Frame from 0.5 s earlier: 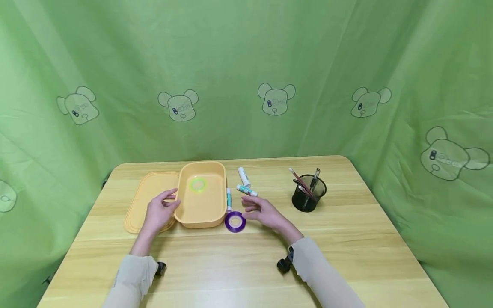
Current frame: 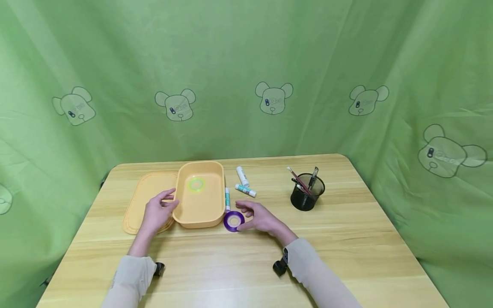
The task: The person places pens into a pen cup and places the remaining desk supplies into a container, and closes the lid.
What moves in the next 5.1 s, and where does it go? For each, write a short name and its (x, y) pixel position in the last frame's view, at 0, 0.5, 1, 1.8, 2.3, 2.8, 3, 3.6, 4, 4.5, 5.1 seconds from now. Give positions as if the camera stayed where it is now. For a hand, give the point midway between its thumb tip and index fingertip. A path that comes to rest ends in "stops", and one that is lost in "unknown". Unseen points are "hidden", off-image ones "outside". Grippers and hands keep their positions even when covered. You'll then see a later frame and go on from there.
purple tape roll: (234, 222) (234, 222) (234, 220) (237, 214) (235, 197) (210, 187) (201, 187) (192, 189) (191, 194) (191, 200) (193, 204)
right hand: (249, 214) (244, 217) (245, 217) (248, 210) (247, 193) (224, 184) (217, 185) (208, 185) (206, 191) (204, 197) (206, 199)

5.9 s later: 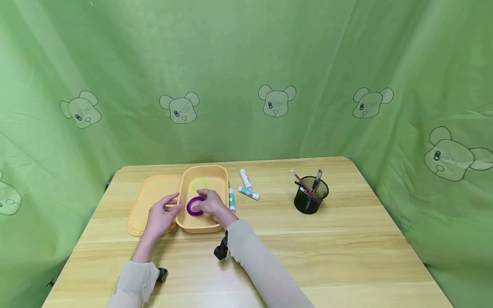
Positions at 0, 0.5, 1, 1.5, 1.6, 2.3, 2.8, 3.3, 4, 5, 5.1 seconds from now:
teal and white glue stick: (232, 199) (232, 199) (232, 199) (232, 199) (232, 199) (232, 199) (232, 200) (232, 201) (236, 192) (216, 186) (214, 187)
right hand: (207, 199) (206, 194) (226, 177) (248, 184) (248, 187) (244, 198) (243, 200) (243, 200) (249, 192) (230, 186) (227, 186)

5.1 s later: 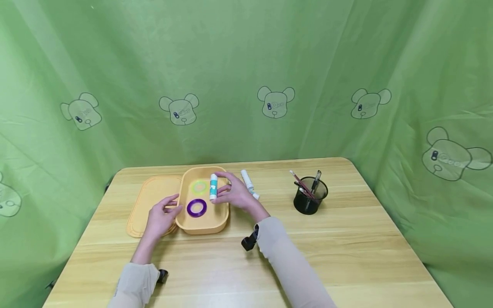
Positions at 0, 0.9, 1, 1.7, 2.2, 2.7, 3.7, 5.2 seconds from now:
teal and white glue stick: (213, 187) (193, 201) (191, 203) (189, 210) (190, 211) (188, 214) stops
right hand: (227, 187) (207, 201) (205, 202) (202, 209) (203, 211) (203, 212) (216, 186) (261, 190)

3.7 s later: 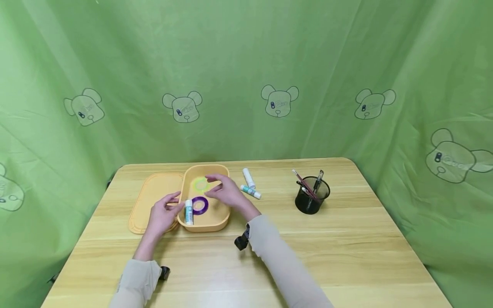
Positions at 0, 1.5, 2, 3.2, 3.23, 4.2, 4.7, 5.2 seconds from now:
teal and white glue stick: (251, 192) (249, 192) (248, 193) (248, 186) (248, 186) (226, 180) (212, 183) (210, 186)
right hand: (219, 185) (263, 189) (262, 191) (262, 185) (262, 185) (239, 179) (225, 182) (224, 184)

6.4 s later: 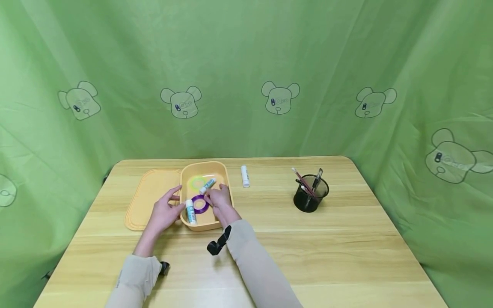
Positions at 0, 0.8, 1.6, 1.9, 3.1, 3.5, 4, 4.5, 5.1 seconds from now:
white glue stick: (245, 176) (245, 176) (245, 176) (244, 176) (241, 176) (242, 172) (244, 175) (234, 179) (216, 190)
right hand: (227, 189) (224, 184) (234, 171) (247, 164) (257, 176) (256, 174) (257, 172) (247, 176) (229, 187)

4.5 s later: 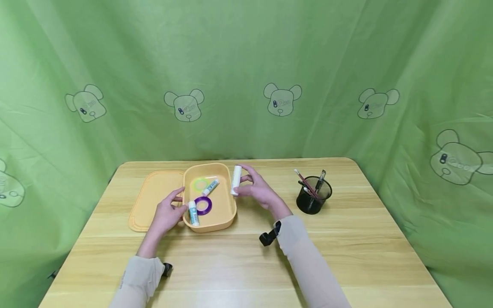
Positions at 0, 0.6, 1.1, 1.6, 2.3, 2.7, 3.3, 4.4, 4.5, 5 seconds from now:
white glue stick: (236, 181) (218, 191) (205, 196) (202, 198) (203, 204) stops
right hand: (249, 177) (231, 188) (219, 193) (214, 196) (214, 201) (215, 201) (215, 200) (226, 185) (231, 182) (242, 183)

